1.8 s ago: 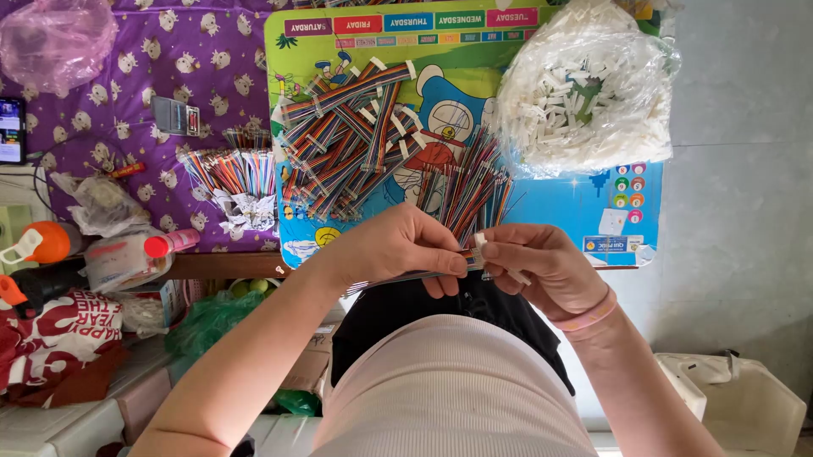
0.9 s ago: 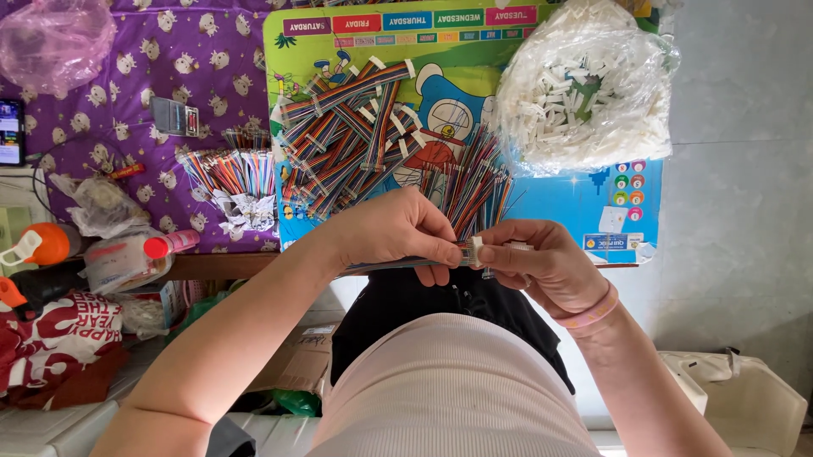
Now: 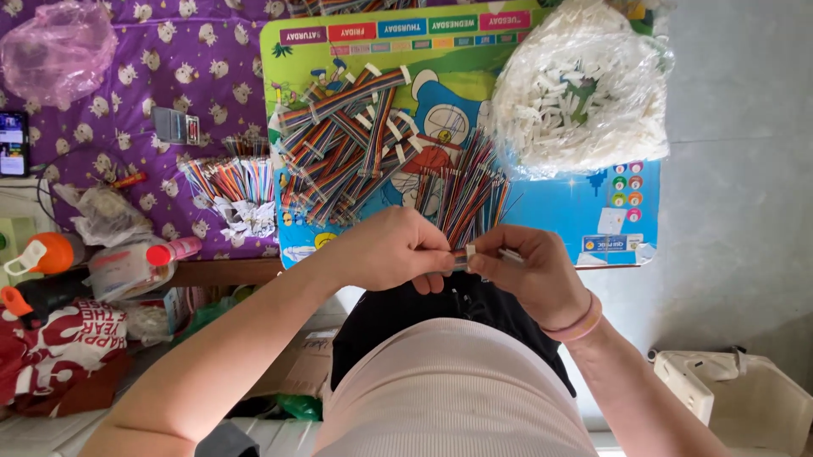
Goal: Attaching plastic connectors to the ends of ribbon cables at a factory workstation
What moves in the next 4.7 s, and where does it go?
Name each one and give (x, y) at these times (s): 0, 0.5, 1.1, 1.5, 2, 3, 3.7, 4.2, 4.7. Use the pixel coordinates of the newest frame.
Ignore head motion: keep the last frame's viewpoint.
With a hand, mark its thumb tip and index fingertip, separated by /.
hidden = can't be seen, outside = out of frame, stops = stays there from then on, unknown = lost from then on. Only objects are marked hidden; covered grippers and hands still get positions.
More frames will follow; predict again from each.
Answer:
multicolored ribbon cable: (413, 261) (430, 250) (365, 160) (291, 71) stops
multicolored ribbon cable: (423, 192) (423, 192) (423, 192) (415, 211) (409, 205) (463, 184) (439, 212) (442, 256) (438, 268)
white plastic connector: (470, 256) (482, 239) (420, 141) (328, 37) stops
left hand: (452, 263)/(450, 283) (471, 251)/(464, 271) (415, 167)/(412, 161) (413, 225)/(404, 225) (404, 212)/(397, 208) (455, 219)/(464, 220) (447, 164)/(457, 159) (480, 222)/(478, 235) (485, 241)/(482, 249)
right hand: (470, 259)/(467, 253) (483, 246)/(483, 241) (491, 214)/(480, 214) (486, 222)/(478, 228) (450, 244)/(444, 243) (451, 251)/(451, 264) (452, 278)/(445, 274) (475, 186)/(472, 191) (462, 191)/(452, 208)

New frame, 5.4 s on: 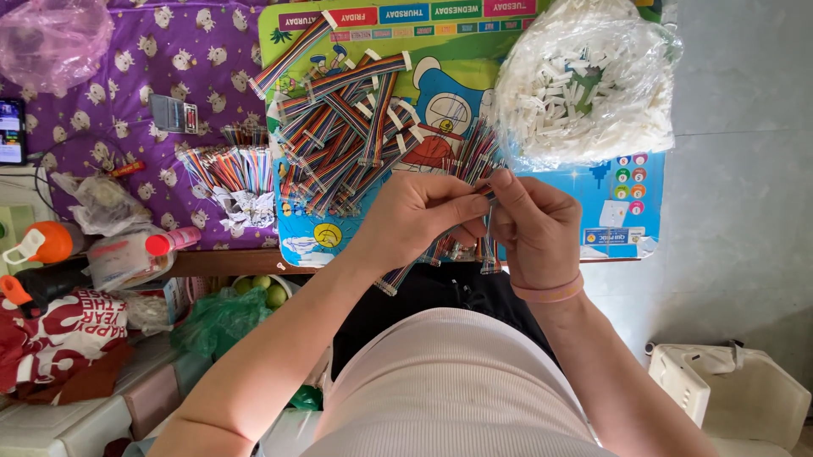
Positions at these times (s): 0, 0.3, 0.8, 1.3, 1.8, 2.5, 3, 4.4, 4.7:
multicolored ribbon cable: (434, 241) (429, 234) (424, 265) (422, 262) (404, 266) (401, 257) (401, 258) (407, 255) (418, 243)
white plastic connector: hidden hidden (480, 217) (477, 232) (480, 237) (482, 239) (483, 244) (472, 240) (474, 238)
handful of white plastic connectors: hidden (499, 222) (509, 250) (507, 262) hidden hidden hidden hidden hidden
left hand: (486, 203)/(489, 213) (474, 205)/(479, 216) (472, 253)/(472, 259) (468, 246)/(471, 251) (467, 255)/(462, 265) (463, 254)/(460, 262) (462, 252)/(461, 265) (459, 244)/(454, 264) (458, 243)/(451, 260)
right hand: (503, 172)/(489, 198) (515, 204)/(482, 183) (490, 206)/(474, 206) (475, 240)/(460, 225) (488, 246)/(474, 231) (491, 250)/(475, 233) (487, 251)/(477, 237) (468, 248)/(469, 243) (471, 245)/(472, 240)

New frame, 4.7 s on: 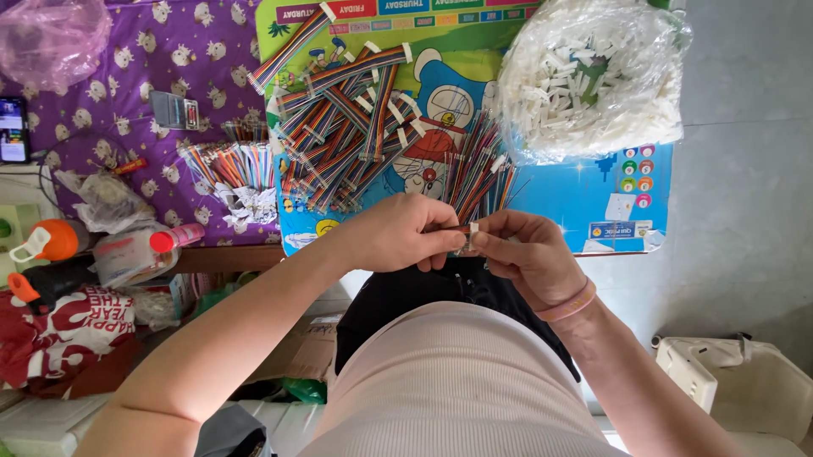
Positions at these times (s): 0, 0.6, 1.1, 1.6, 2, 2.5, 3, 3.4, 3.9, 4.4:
multicolored ribbon cable: (417, 240) (417, 224) (406, 210) (415, 221) (407, 217) (360, 115) stops
multicolored ribbon cable: hidden hidden hidden hidden hidden hidden (440, 180) (472, 169) (445, 179) (440, 206)
white plastic connector: (474, 234) (471, 222) (481, 215) (480, 221) (476, 217) (389, 71) stops
left hand: (458, 239)/(451, 256) (461, 218)/(454, 241) (458, 226)/(455, 226) (457, 223)/(454, 222) (455, 209)/(446, 221) (459, 195)/(435, 185) (446, 170)/(442, 173) (435, 129)/(475, 142) (439, 127)/(458, 126) (468, 157)/(476, 157)
right hand: (471, 241)/(472, 236) (470, 230)/(469, 228) (484, 223)/(477, 224) (478, 226)/(474, 221) (471, 226)/(473, 219) (512, 177)/(504, 181) (487, 212)/(478, 210) (465, 215)/(463, 233) (451, 241)/(466, 261) (494, 197)/(479, 218)

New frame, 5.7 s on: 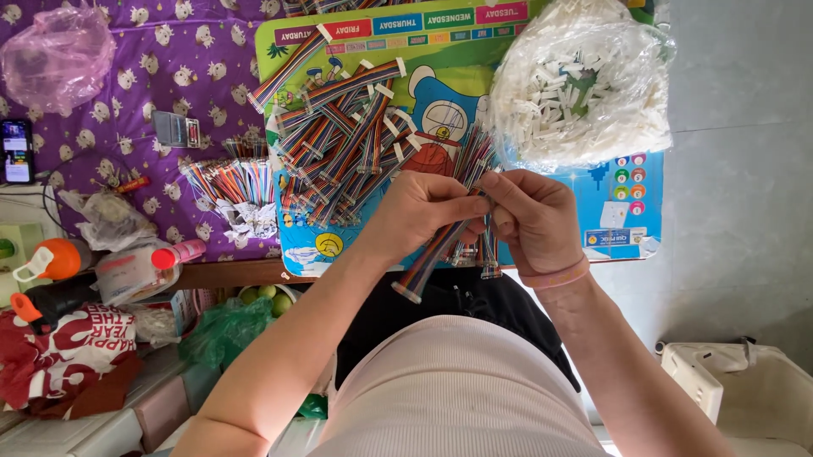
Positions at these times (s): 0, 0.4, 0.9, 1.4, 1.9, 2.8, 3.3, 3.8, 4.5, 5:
multicolored ribbon cable: (440, 246) (429, 229) (427, 254) (422, 256) (405, 247) (404, 240) (404, 242) (409, 247) (412, 246) (415, 239)
white plastic connector: hidden hidden (476, 211) (474, 220) (479, 226) (479, 224) (479, 224) (480, 229) (467, 238) (472, 229)
handful of white plastic connectors: hidden (502, 214) (499, 234) (507, 239) (515, 245) hidden hidden hidden hidden hidden
left hand: (484, 206)/(483, 217) (464, 192)/(468, 204) (472, 234)/(473, 240) (477, 242)/(478, 248) (470, 241)/(462, 249) (470, 239)/(463, 243) (468, 241)/(461, 246) (469, 243)/(463, 254) (453, 247)/(449, 267) (458, 239)/(446, 260)
right hand: (484, 174)/(479, 187) (504, 198)/(484, 166) (483, 218)/(474, 195) (477, 232)/(463, 223) (490, 234)/(473, 218) (490, 229)/(471, 213) (484, 232)/(473, 221) (481, 234)/(472, 230) (471, 243)/(465, 238) (468, 235)/(467, 229)

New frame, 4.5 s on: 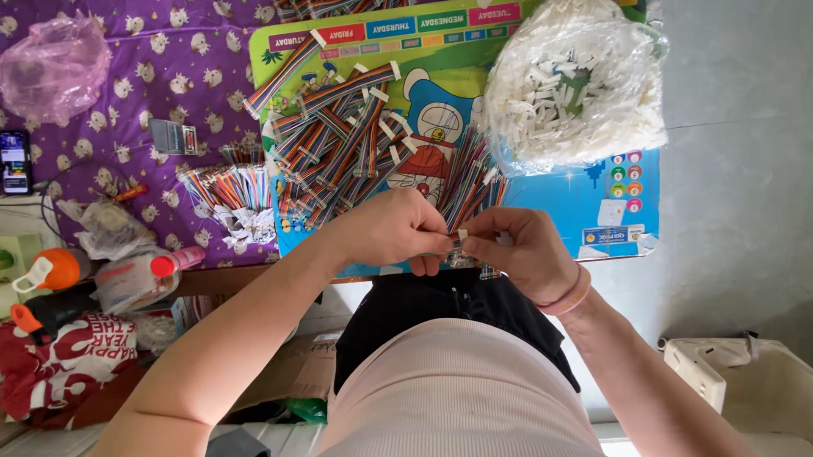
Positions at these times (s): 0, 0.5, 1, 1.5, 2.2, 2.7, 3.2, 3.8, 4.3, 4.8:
multicolored ribbon cable: (406, 248) (405, 242) (417, 239) (405, 239) (411, 238) (411, 237) (419, 232) (395, 124) (392, 112) (392, 112)
multicolored ribbon cable: hidden hidden hidden hidden hidden hidden hidden hidden (454, 194) (476, 121)
white plastic connector: (462, 239) (466, 229) (475, 218) (477, 219) (480, 219) (479, 218) (477, 209) (413, 72) (400, 57) (400, 57)
handful of white plastic connectors: hidden hidden hidden hidden hidden hidden hidden (534, 213) (520, 216) (503, 220)
left hand: (448, 248)/(445, 268) (452, 240)/(442, 261) (462, 234)/(454, 219) (457, 230)/(446, 234) (464, 236)/(452, 241) (464, 231)/(451, 234) (465, 219)/(454, 225) (457, 211)/(436, 204) (456, 181)/(454, 195) (470, 163)/(492, 158)
right hand: (467, 243)/(461, 238) (463, 235)/(462, 229) (476, 220)/(469, 217) (481, 223)/(474, 224) (487, 221)/(478, 221) (485, 222)/(477, 221) (480, 214)/(473, 208) (524, 175)/(511, 175) (464, 214)/(458, 236) (479, 192)/(473, 202)

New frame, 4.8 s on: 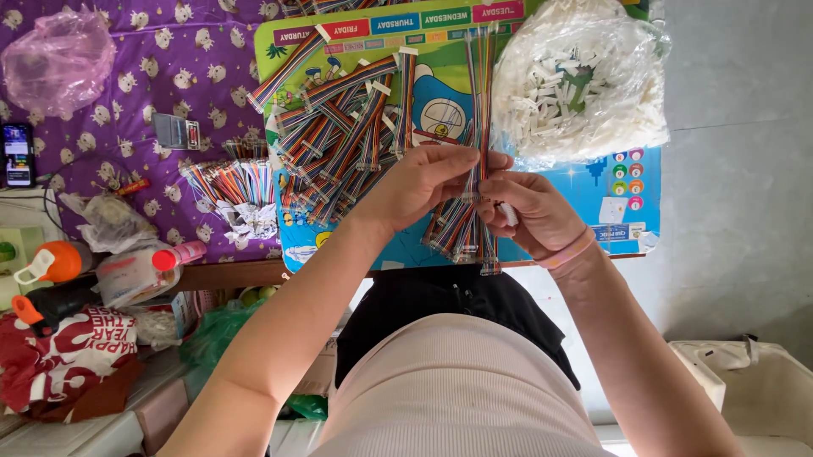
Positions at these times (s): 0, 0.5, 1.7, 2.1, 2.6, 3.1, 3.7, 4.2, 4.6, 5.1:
multicolored ribbon cable: (481, 114) (475, 119) (456, 173) (449, 229) (451, 225) (446, 227) (446, 229) (438, 232) (424, 213) (415, 226)
handful of white plastic connectors: (507, 213) (508, 220) hidden hidden hidden hidden hidden hidden (494, 196) (482, 212)
left hand: (475, 155)/(497, 151) (477, 166)/(474, 174) (450, 101)/(466, 96) (490, 184)/(490, 199) (487, 181)/(489, 195) (485, 184)/(480, 199) (488, 183)/(485, 200) (481, 193)/(482, 200) (465, 171)/(469, 177) (462, 202)/(465, 208)
right hand: (483, 185)/(477, 195) (493, 166)/(477, 199) (468, 240)/(456, 246) (497, 157)/(488, 164) (504, 164)/(488, 161) (479, 151)/(472, 162) (487, 156)/(477, 163) (474, 163)/(472, 161) (497, 178)/(480, 150) (470, 205)/(455, 184)

